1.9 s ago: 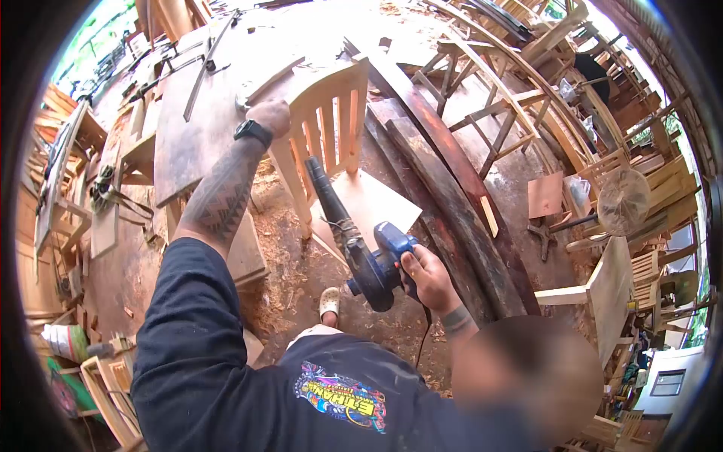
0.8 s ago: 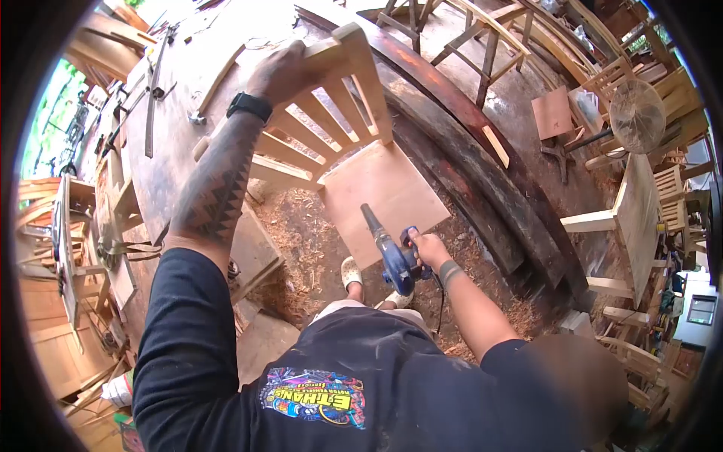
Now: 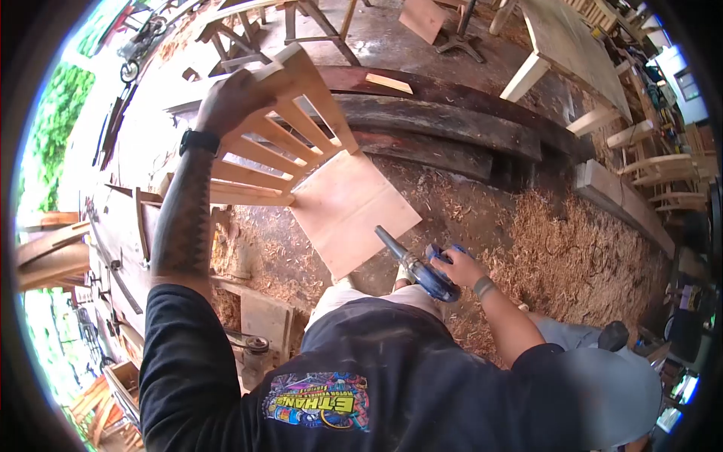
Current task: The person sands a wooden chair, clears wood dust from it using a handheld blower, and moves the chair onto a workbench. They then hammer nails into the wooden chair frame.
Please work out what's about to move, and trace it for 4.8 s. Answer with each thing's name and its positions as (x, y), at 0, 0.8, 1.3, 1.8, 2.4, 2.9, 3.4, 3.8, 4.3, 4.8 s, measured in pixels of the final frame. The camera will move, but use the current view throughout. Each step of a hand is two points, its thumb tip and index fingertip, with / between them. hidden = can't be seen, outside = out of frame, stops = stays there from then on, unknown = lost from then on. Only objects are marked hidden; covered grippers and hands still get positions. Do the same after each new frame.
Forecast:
light wooden slat-back chair: (324, 169) (324, 198) (401, 197) (402, 187) stops
blue handheld blower with black nozzle: (427, 273) (372, 330) (420, 324) (424, 336) (424, 336) (392, 291) (406, 272) (424, 287) stops
left hand: (272, 99)/(260, 85) (238, 171)/(228, 136) (476, 142)/(486, 106) (425, 229)/(437, 207) (409, 291)/(420, 274) (377, 223)/(360, 201) (405, 197)/(392, 174) (424, 212)/(426, 190) (428, 232)/(436, 212) (425, 217)/(432, 197)
right hand: (432, 261)/(440, 259) (387, 316)/(398, 329) (430, 316)/(442, 324) (438, 332)/(445, 337) (436, 339)/(447, 342) (400, 294)/(413, 297) (419, 276)/(426, 280) (440, 292)/(442, 296) (448, 287)/(444, 295) (441, 289)/(439, 295)

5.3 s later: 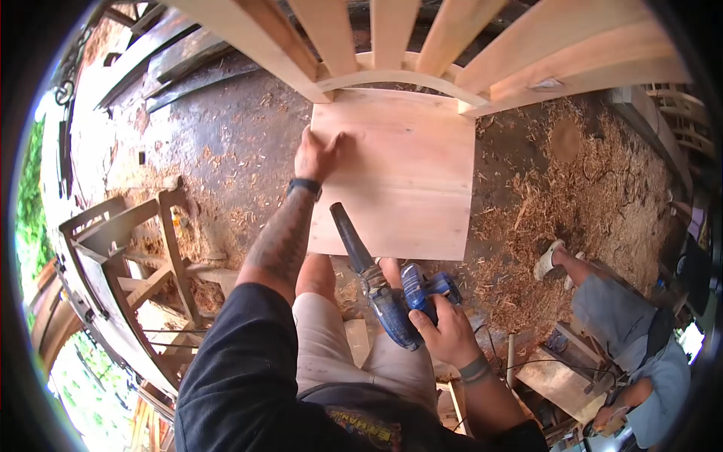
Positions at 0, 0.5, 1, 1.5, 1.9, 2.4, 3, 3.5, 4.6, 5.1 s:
blue handheld blower with black nozzle: (391, 305) (385, 286) (387, 304) (421, 300) (444, 299) (460, 310) (479, 307) (497, 317) (538, 405) (452, 442)
left hand: (340, 133)/(312, 127) (323, 126)/(314, 113) (367, 138)/(356, 120) (397, 117)/(393, 89) (420, 114)/(420, 97) (435, 141)/(433, 111) (444, 137)/(447, 85) (484, 157)/(483, 133) unknown
right hand: (415, 313)/(426, 304) (427, 310)/(432, 304) (443, 328)/(437, 319) (473, 320)/(465, 320) (496, 316)/(481, 320) (509, 326)/(495, 329) (525, 314)/(508, 321) (541, 328)/(523, 331) outside/(575, 418) outside/(517, 429)

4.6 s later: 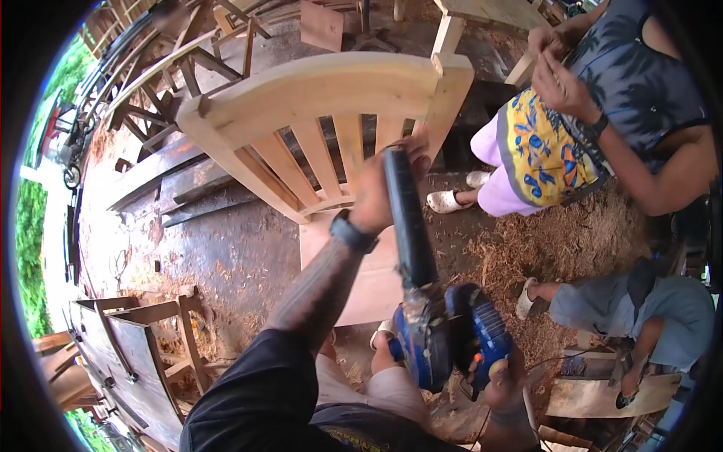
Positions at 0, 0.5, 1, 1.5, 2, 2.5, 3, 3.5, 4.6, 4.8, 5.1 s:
light wooden slat-back chair: (345, 209) (345, 209) (345, 209) (345, 209) (345, 209) (345, 209) (345, 209) (345, 209) (351, 211) (351, 212) (329, 221)
blue handheld blower with black nozzle: (433, 322) (388, 351) (327, 343) (348, 366) (378, 376) (411, 371) (433, 381) (446, 381) (462, 361) stops
left hand: (425, 164)/(417, 134) (382, 91)/(344, 47) (246, 118)/(234, 100) (315, 209)/(301, 199) (321, 293)/(317, 291) (341, 314)/(350, 313) (402, 306)/(403, 310) (423, 306)/(428, 310) (421, 286)/(422, 265) (422, 285)/(424, 263) (402, 290)/(405, 269)
right hand: (499, 366)/(491, 340) (435, 355)/(433, 345) (361, 366)/(371, 347) (353, 360)/(374, 360) (381, 379)/(399, 377) (420, 375)/(427, 375) (443, 385)/(447, 385) (456, 386)/(459, 387) (466, 365)/(476, 367) (465, 364)/(476, 367) (461, 362)/(474, 362)

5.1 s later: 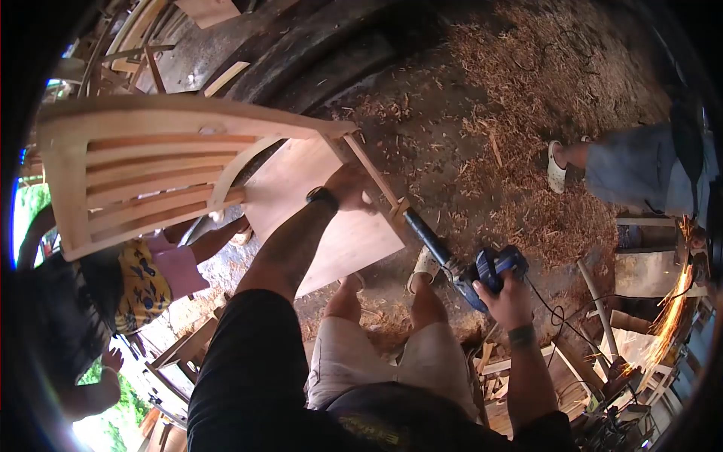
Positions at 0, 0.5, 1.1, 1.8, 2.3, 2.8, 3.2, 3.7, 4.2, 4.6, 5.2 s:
light wooden slat-back chair: (265, 175) (235, 206) (226, 211) (239, 208) (238, 210) (230, 214) (262, 179) (284, 157) (284, 157) (272, 131) (256, 139)
blue handheld blower with black nozzle: (471, 282) (394, 227) (347, 182) (409, 241) (419, 258) (438, 268) (442, 301) (457, 317) (439, 312) (428, 284) (348, 289)
left hand: (372, 213)/(367, 185) (309, 253)/(304, 218) (303, 255)/(298, 222) (295, 258)/(290, 225) (298, 257)/(294, 224) (313, 251)/(308, 219) (374, 212)/(366, 177) (394, 221)/(393, 178) (360, 251)/(364, 233) (328, 223)/(329, 180) (311, 201)/(310, 150)
right hand: (476, 286)/(498, 280) (398, 235)/(425, 216) (336, 176)/(370, 165) (412, 244)/(433, 218) (434, 259)/(450, 234) (432, 267)/(459, 258) (441, 304)/(462, 290) (460, 318)/(478, 316) (445, 314)/(462, 305) (444, 280)/(454, 283) (349, 292)/(375, 281)

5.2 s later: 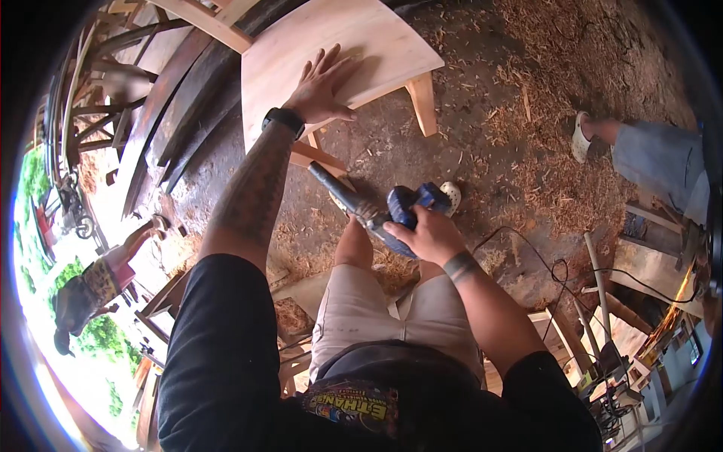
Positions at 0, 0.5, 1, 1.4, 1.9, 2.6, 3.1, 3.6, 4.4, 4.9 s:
light wooden slat-back chair: (288, 40) (297, 50) (289, 26) (307, 54) (307, 54) (299, 55) (308, 35) (305, 30) hidden hidden
blue handheld blower with black nozzle: (386, 223) (449, 217) (451, 233) (466, 244) (481, 257) (477, 259) (477, 263) (485, 275) hidden hidden
left hand: (351, 116)/(358, 57) (353, 118)/(361, 60) (372, 149)/(380, 98) (404, 182)/(426, 173) (414, 186)/(431, 164) unknown
right hand: (391, 226)/(417, 216) (452, 206)/(472, 212) (467, 226)/(474, 233) (479, 241)/(489, 246) (496, 249)/(502, 258) (493, 253)/(505, 257) (489, 255)/(502, 255) (498, 270)/(503, 269) unknown

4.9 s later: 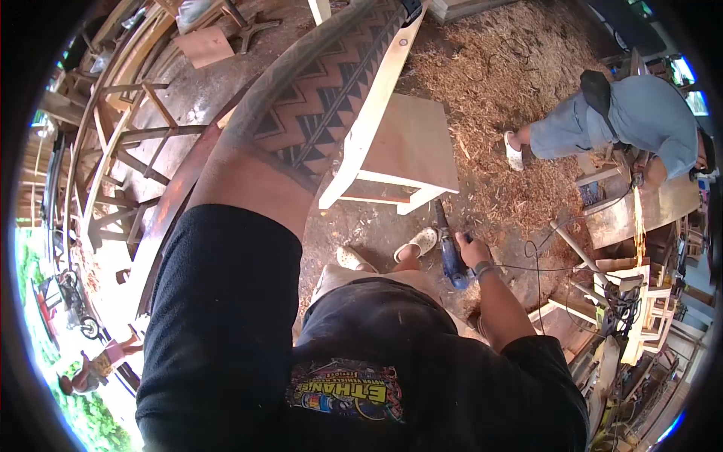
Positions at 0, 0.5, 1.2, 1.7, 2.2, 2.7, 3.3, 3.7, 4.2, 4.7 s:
light wooden slat-back chair: hidden (413, 115) (426, 121) (439, 124) (452, 128) (450, 115) (452, 127) (425, 139) (442, 165) (435, 149)
blue handheld blower with black nozzle: hidden (465, 237) (495, 242) (491, 245) (487, 247) (523, 238) (568, 234) (524, 382) (348, 450) (297, 445)

